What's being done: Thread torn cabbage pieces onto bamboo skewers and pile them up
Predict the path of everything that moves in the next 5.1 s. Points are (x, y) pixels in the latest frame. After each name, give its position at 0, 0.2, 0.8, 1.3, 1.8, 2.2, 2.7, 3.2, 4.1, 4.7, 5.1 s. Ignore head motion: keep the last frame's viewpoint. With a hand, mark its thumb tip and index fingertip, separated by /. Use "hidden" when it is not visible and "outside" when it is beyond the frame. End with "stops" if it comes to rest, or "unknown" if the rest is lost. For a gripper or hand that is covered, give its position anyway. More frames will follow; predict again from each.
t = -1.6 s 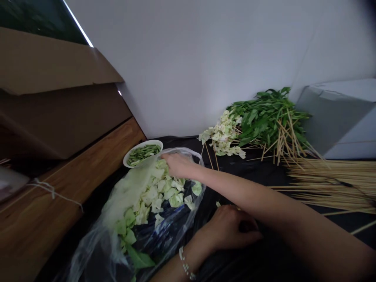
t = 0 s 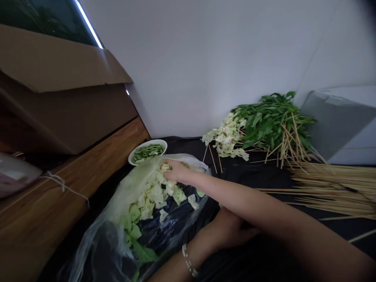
handful of torn cabbage pieces: hidden (172, 170) (233, 179) (228, 205) (238, 217) stops
bamboo skewer: hidden hidden hidden hidden hidden (270, 190) (270, 186) (293, 191) (288, 198) (295, 201) (296, 206)
pale green cabbage piece: hidden hidden hidden (222, 187) (222, 187) (222, 187) (221, 182) (218, 175) (226, 178) (229, 179) (238, 185)
left hand: (264, 233)/(266, 205) (260, 233)/(265, 219) (247, 208)/(250, 212) (218, 177)/(217, 174) (222, 180)/(222, 179) (213, 183)/(218, 182) (215, 185)/(218, 182) (218, 175)/(214, 179) (224, 179)/(219, 180) (226, 183)/(224, 184) (235, 190)/(233, 188)

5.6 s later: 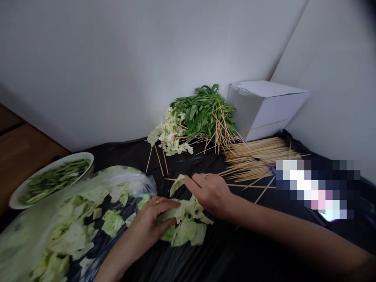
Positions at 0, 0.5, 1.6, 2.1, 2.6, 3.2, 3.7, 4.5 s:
bamboo skewer: (223, 184) (218, 182) (202, 185) (218, 187) (221, 188) (223, 193) (223, 190) (215, 181)
pale green cabbage piece: (177, 184) (177, 183) (172, 186) (172, 186) (172, 188) (173, 189) (176, 185) (180, 175)
white cabbage strip: hidden hidden (157, 192) (155, 190) (157, 191) (161, 191) (171, 188) (174, 179)
large pale cabbage leaf piece: hidden hidden (175, 210) (175, 210) (175, 210) (175, 210) (175, 210) (173, 198)
left hand: (174, 218)/(182, 207) (172, 206)/(172, 195) (155, 192)/(153, 191) (154, 192)/(150, 192) (156, 192)/(153, 193) (163, 194)/(159, 196) (172, 200)/(164, 190) (168, 198)/(164, 199)
right hand: (192, 186)/(184, 179) (191, 185)/(185, 180) (189, 191)/(183, 184) (189, 192)/(182, 185) (190, 193)/(182, 186) (193, 195)/(183, 188) (192, 189)/(184, 184) (193, 183)/(189, 180)

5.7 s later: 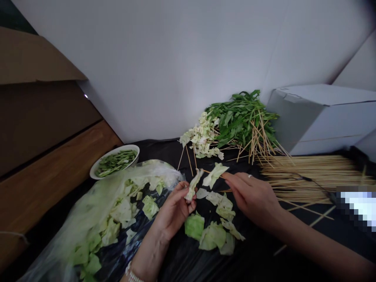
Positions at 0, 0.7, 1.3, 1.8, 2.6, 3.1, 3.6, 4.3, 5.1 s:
bamboo skewer: (258, 190) (244, 203) (248, 204) (243, 207) (245, 197) (246, 195) (252, 202) (259, 201) (263, 202)
large pale cabbage leaf piece: (194, 186) (204, 196) (201, 203) (198, 208) (211, 188) (208, 185) (204, 191) (205, 188) (206, 187)
small pale cabbage piece: hidden hidden hidden hidden (192, 200) (188, 198) (186, 182) (191, 184) (196, 184)
left hand: (192, 190)/(188, 185) (208, 216)/(210, 197) (218, 215)/(212, 203) (222, 214)/(214, 208) (205, 198)/(202, 193) (204, 195)/(199, 194) (187, 185)/(182, 183) (191, 187)/(190, 183) (195, 191)/(195, 183)
right hand: (232, 183)/(222, 177) (214, 212)/(212, 202) (220, 207)/(219, 211) (216, 211)/(219, 217) (221, 195)/(220, 201) (222, 192)/(221, 195) (221, 196)/(212, 197) (222, 194)/(215, 190) (224, 195)/(223, 200)

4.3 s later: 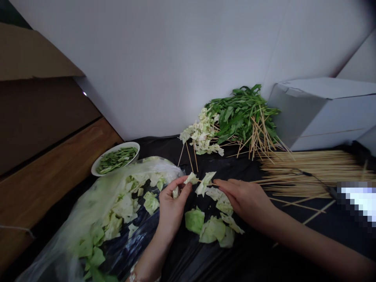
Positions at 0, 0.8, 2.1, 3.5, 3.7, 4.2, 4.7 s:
bamboo skewer: (258, 196) (263, 197) (257, 192) (257, 192) (257, 192) (238, 189) (241, 201)
large pale cabbage leaf piece: (204, 184) (206, 183) (207, 177) (207, 178) (208, 177) (212, 175) (212, 182)
small pale cabbage piece: (191, 179) (195, 180) (200, 175) (199, 175) (200, 175) (204, 168) hidden
whitish cabbage piece: hidden hidden (193, 189) (194, 189) (195, 191) (200, 200) (199, 187)
left hand: (191, 183)/(189, 178) (195, 186)/(195, 179) (200, 189)/(194, 175) (197, 185)/(196, 178) (198, 186)/(198, 179) (204, 193)/(207, 187) (216, 205)/(211, 198)
right hand: (222, 189)/(215, 185) (223, 190)/(222, 195) (225, 185)/(222, 187) (223, 185)/(219, 186) (223, 184)/(219, 187) (222, 184)/(221, 190) (214, 202)/(217, 204)

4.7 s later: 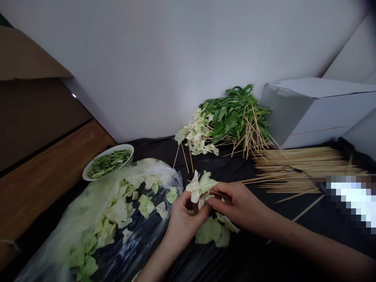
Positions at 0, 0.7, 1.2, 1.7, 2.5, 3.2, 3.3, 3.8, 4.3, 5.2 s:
bamboo skewer: (235, 201) (243, 203) (244, 200) (231, 188) (247, 198) (252, 199) (252, 200) (257, 203) (257, 207) (221, 137)
whitish cabbage piece: (194, 188) (193, 189) (196, 181) (196, 181) hidden hidden hidden hidden hidden hidden
crinkled pale cabbage piece: hidden hidden (209, 199) (210, 200) (184, 182) (190, 183) (190, 184) (194, 186) (196, 188) (190, 110)
left hand: (211, 205)/(206, 198) (212, 206)/(207, 194) (202, 197)/(197, 193) (209, 204)/(205, 191) (183, 183)/(178, 178) (188, 188)/(186, 180) (188, 188)/(187, 180) stops
right hand: (209, 203)/(212, 205) (214, 197)/(216, 203) (216, 190)/(215, 194) (215, 191)/(213, 195) (214, 192)/(208, 197) (217, 192)/(210, 194) (218, 192)/(210, 195) (218, 194)/(212, 199) (217, 193)/(215, 201) (242, 156)/(238, 161)

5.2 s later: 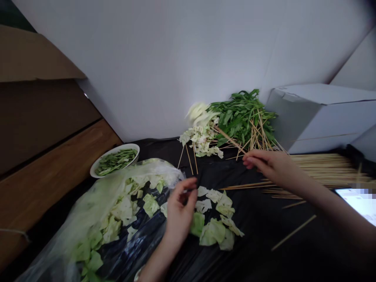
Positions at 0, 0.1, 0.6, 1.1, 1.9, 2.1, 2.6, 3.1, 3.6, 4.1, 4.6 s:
bamboo skewer: (229, 139) (248, 122) (232, 134) (178, 150) (181, 155) stops
bamboo skewer: (253, 186) (253, 186) (253, 186) (253, 186) (253, 186) (253, 186) (248, 186) (262, 193) (261, 199) (251, 204) (255, 202)
crinkled pale cabbage piece: (198, 112) (234, 79) (233, 85) (169, 131) (178, 139) stops
light green cabbage leaf piece: hidden hidden hidden hidden (213, 231) (213, 231) (213, 231) (214, 227) (206, 200) (207, 200) (213, 195)
left hand: (196, 189)/(196, 180) (212, 204)/(219, 203) (212, 207)/(222, 206) (207, 206)/(217, 203) (203, 198)/(210, 195) (200, 194)/(205, 192) (202, 196)/(205, 196) (216, 240)/(224, 214) (206, 198)/(206, 188) (204, 200)/(204, 185) (212, 202)/(213, 192)
right hand: (248, 159)/(244, 163) (254, 151)/(249, 155) (231, 151)/(229, 156) (174, 156)/(175, 155) (234, 182)/(233, 183) (244, 183)/(242, 187) (238, 181)/(237, 186) (233, 185)/(229, 190) (224, 191)/(218, 193) (216, 208)/(221, 210) (218, 197)/(215, 200)

